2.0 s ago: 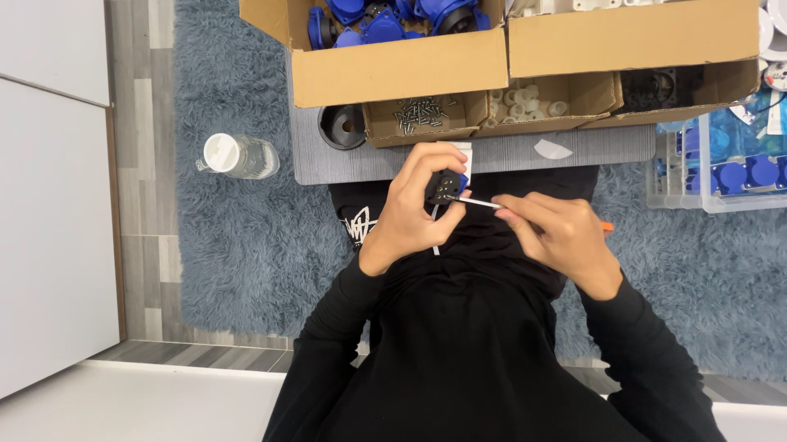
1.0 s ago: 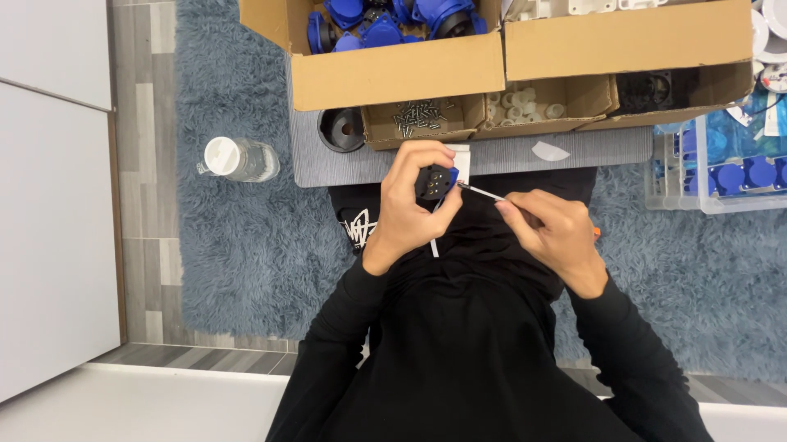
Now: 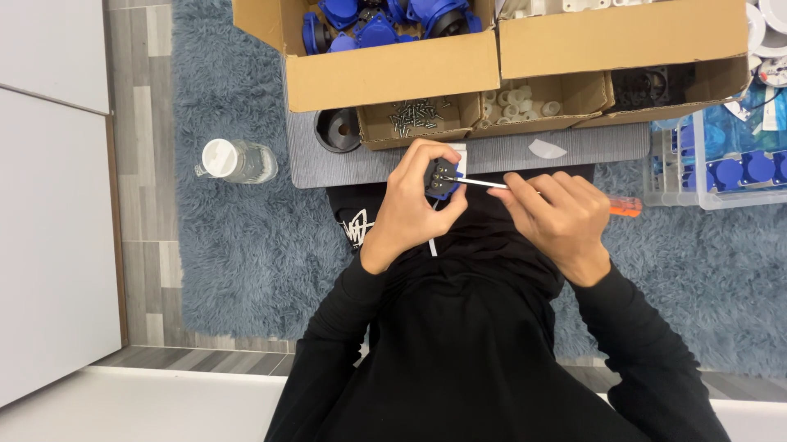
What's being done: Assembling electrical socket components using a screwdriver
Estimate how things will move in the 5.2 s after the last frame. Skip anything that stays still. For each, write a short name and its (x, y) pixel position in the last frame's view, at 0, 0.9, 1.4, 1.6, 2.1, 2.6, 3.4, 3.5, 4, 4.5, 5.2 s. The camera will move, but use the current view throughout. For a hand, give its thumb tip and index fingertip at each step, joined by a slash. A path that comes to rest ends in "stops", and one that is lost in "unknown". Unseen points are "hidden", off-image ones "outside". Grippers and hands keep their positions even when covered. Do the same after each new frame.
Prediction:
blue socket with hinged lid and black back: (441, 179) (436, 183) (442, 182) (441, 182) (449, 171) (470, 158) (488, 162) (488, 165) (489, 170) (488, 170) (495, 182)
orange-handled screwdriver: (544, 194) (529, 193) (535, 194) (535, 199) (538, 200) (539, 206) (530, 209) (530, 211) (531, 217) (532, 216) (570, 207)
left hand: (459, 186)/(456, 162) (454, 180)/(451, 163) (461, 184)/(456, 162) (460, 180)/(458, 160) (465, 195)/(458, 138) (451, 124)/(487, 132) (459, 131)/(507, 123) (457, 133)/(507, 124) (462, 138)/(510, 129) (458, 143)/(505, 131) (462, 147)/(509, 150)
right hand: (503, 184)/(510, 179) (498, 185)/(502, 184) (498, 185)/(505, 183) (498, 192)/(505, 189) (504, 196)/(509, 184) (493, 191)/(525, 145) (474, 185)/(510, 128) (474, 188)/(510, 132) (473, 192)/(511, 135) (479, 189)/(512, 138) (514, 213)/(508, 147)

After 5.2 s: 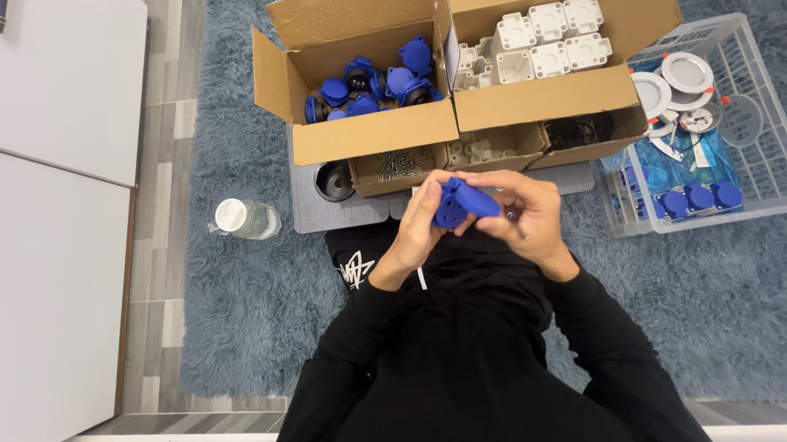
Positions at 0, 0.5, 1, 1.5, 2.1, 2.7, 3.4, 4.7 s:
blue socket with hinged lid and black back: (457, 205) (462, 215) (461, 218) (453, 218) (449, 219) (447, 217) (447, 218) (444, 206)
orange-handled screwdriver: (510, 215) (537, 190) (538, 190) (517, 232) (494, 245) (490, 247) (490, 250) (504, 232)
left hand: (432, 183)/(469, 184) (439, 193)/(479, 202) (441, 196)/(478, 212) (429, 197)/(471, 197) (427, 204)/(464, 189) (434, 209)/(465, 187) (430, 222)/(464, 189) (459, 227)/(448, 185)
right hand: (469, 221)/(462, 177) (516, 168)/(498, 205) (516, 167)/(498, 209) (469, 247)/(469, 188) (443, 244)/(460, 189) (442, 243)/(460, 187) (442, 244)/(463, 186) (473, 208)/(468, 177)

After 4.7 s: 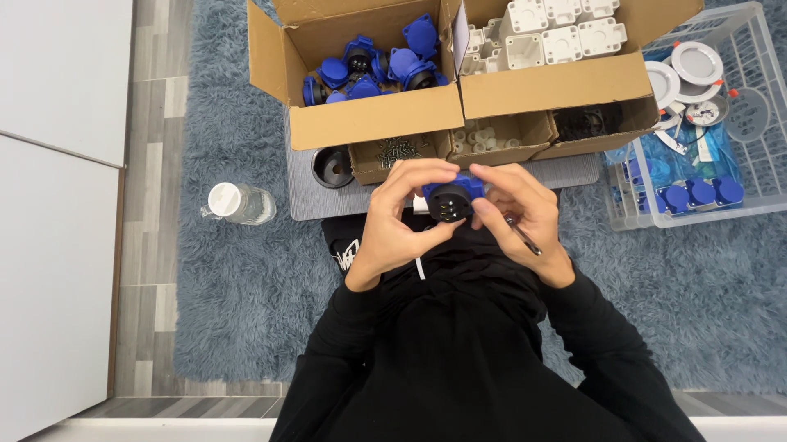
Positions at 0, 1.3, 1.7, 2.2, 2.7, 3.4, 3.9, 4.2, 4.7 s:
orange-handled screwdriver: (513, 226) (535, 231) stops
left hand: (467, 220)/(457, 176) (457, 221)/(444, 164) (457, 223)/(444, 167) stops

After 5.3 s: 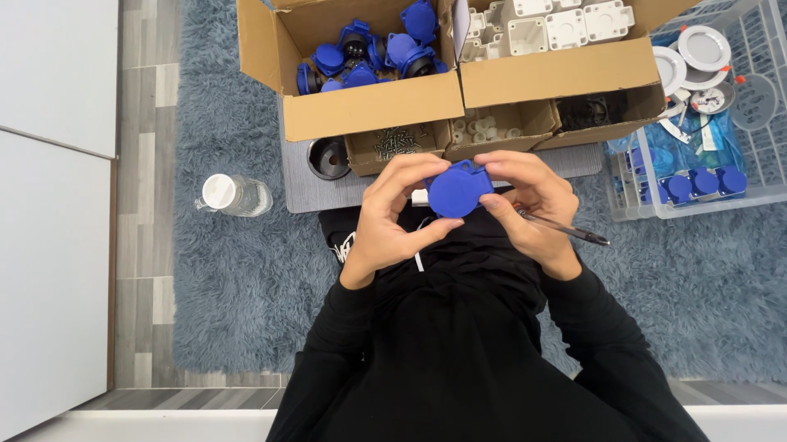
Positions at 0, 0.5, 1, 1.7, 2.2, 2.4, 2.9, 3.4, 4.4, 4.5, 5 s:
blue socket with hinged lid and black back: (459, 190) (458, 191) (456, 192) (455, 194) (453, 191) (450, 194) (378, 106) (319, 56) (325, 64) stops
orange-handled screwdriver: (541, 221) (545, 222) (545, 223) (548, 222) (544, 222) (536, 222) (480, 233) (481, 252) (487, 245) stops
white plastic socket housing: (421, 196) (421, 196) (421, 196) (421, 196) (421, 196) (421, 196) (421, 196) (421, 196) (433, 200) (433, 203) (446, 204)
left hand: (463, 223)/(445, 165) (464, 227)/(444, 164) (463, 231)/(443, 164) (458, 234)/(441, 164) (461, 224)/(442, 166) (460, 226)/(442, 166) (391, 130)/(371, 86) (333, 69)/(307, 37) (441, 218)/(436, 176) (456, 230)/(433, 170) (462, 241)/(430, 174)
right hand: (482, 192)/(490, 164) (489, 189)/(488, 163) (491, 186)/(487, 163) (492, 189)/(486, 165) (487, 191)/(482, 166) (482, 194)/(477, 171) (466, 239)/(461, 224) (472, 254)/(471, 254) (464, 224)/(460, 211) (465, 217)/(458, 199) (458, 234)/(476, 170)

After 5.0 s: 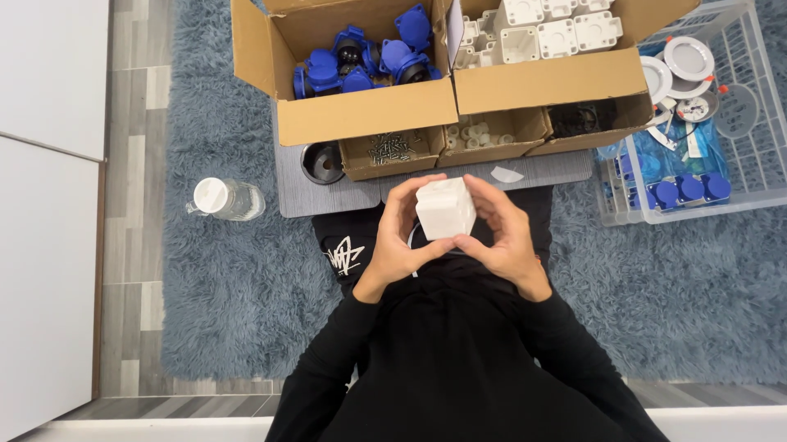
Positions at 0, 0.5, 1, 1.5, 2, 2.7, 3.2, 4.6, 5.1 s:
left hand: (459, 245)/(427, 179) (413, 215)/(424, 173) (407, 212)/(424, 177) (408, 211)/(419, 186) (407, 218)/(414, 196) (404, 220)/(410, 196) (438, 240)/(417, 193) (459, 243)/(431, 204) (460, 246)/(430, 203)
right hand: (455, 239)/(472, 176) (441, 240)/(473, 181) (445, 238)/(471, 186) (446, 237)/(469, 190) (449, 240)/(476, 191) (448, 242)/(474, 193) (457, 249)/(468, 188) (469, 246)/(455, 176) (465, 249)/(458, 178)

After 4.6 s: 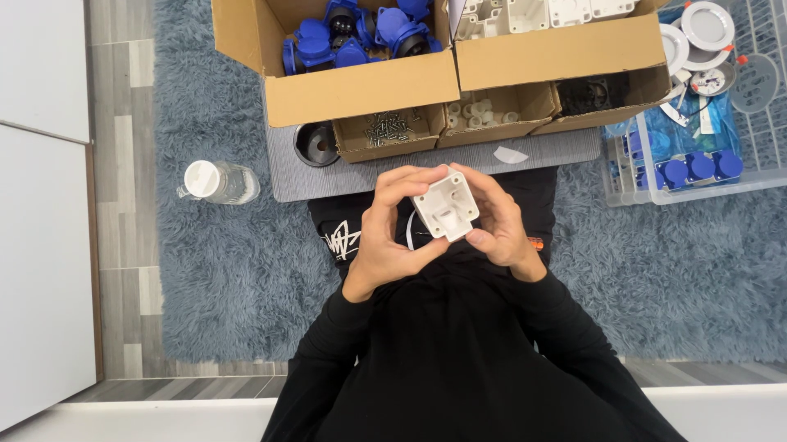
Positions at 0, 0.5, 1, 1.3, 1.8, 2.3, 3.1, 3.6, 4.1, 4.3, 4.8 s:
white plastic socket housing: (446, 205) (445, 204) (443, 201) (443, 199) (440, 199) (444, 203) (446, 214) (447, 220) (443, 222) (444, 222) (473, 217)
left hand: (460, 231)/(430, 191) (461, 235)/(429, 190) (457, 231)/(428, 192) (457, 246)/(431, 188) (448, 245)/(423, 162) (451, 241)/(425, 168) (451, 250)/(425, 188) (451, 255)/(427, 193) (450, 256)/(425, 194) (452, 256)/(427, 195) (442, 338)/(439, 309)
right hand: (470, 233)/(456, 158) (466, 237)/(458, 160) (461, 238)/(466, 163) (457, 237)/(474, 163) (445, 225)/(463, 183) (456, 214)/(482, 184) (454, 222)/(487, 190) (453, 230)/(484, 194) (454, 242)/(481, 196) (453, 245)/(483, 195) (479, 245)/(499, 203)

